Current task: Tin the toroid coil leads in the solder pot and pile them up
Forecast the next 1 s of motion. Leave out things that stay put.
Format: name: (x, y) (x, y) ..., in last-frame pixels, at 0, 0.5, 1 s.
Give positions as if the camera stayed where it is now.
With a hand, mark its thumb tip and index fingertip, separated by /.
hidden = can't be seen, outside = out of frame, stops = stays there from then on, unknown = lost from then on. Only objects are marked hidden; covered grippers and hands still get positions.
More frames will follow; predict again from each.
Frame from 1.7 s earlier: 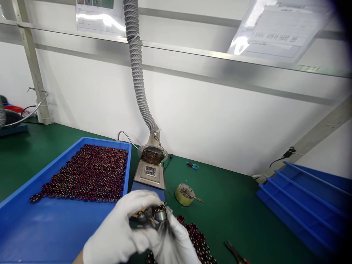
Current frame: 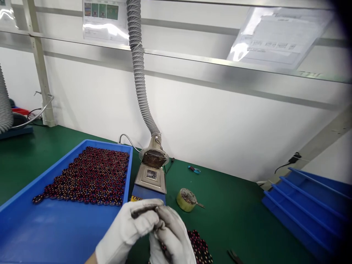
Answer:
left hand: (158, 212)/(161, 201) (155, 209)/(153, 202) (152, 207)/(151, 196)

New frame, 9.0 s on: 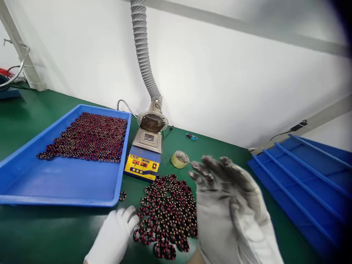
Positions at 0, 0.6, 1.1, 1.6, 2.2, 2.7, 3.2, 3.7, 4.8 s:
toroid coil with red and copper windings: hidden (172, 170) (156, 168) (159, 172) (154, 164) (154, 163) (150, 163) (154, 163) (150, 162)
left hand: (124, 226)/(137, 218) (164, 177)/(166, 170) (156, 172)/(159, 160) (158, 176)/(161, 166) (151, 168)/(152, 158) (148, 166)/(153, 164) (142, 159)/(148, 162) (150, 167)/(156, 163) (137, 162)/(143, 163)
right hand: (238, 196)/(238, 169) (184, 168)/(177, 160) (152, 176)/(161, 159) (177, 158)/(168, 158) (161, 166)/(156, 155) (157, 160)/(155, 158) (150, 166)/(149, 159) (160, 165)/(154, 157) (151, 162)/(155, 157)

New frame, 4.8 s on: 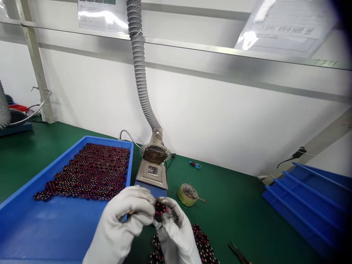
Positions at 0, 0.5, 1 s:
toroid coil with red and copper windings: (159, 210) (155, 218) hidden
left hand: (146, 213)/(153, 215) (154, 200)/(159, 202) (143, 207)/(146, 200)
right hand: (160, 209)/(163, 201) (154, 224)/(154, 223) unknown

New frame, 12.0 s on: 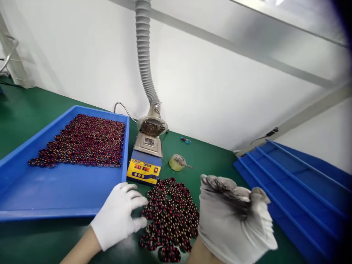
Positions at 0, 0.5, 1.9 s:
toroid coil with red and copper windings: hidden (164, 190) (178, 182)
left hand: (142, 218)/(146, 204) (157, 192)/(162, 193) (171, 181)/(176, 173)
right hand: (251, 186)/(251, 197) (207, 172)/(200, 163) (194, 172)/(188, 175)

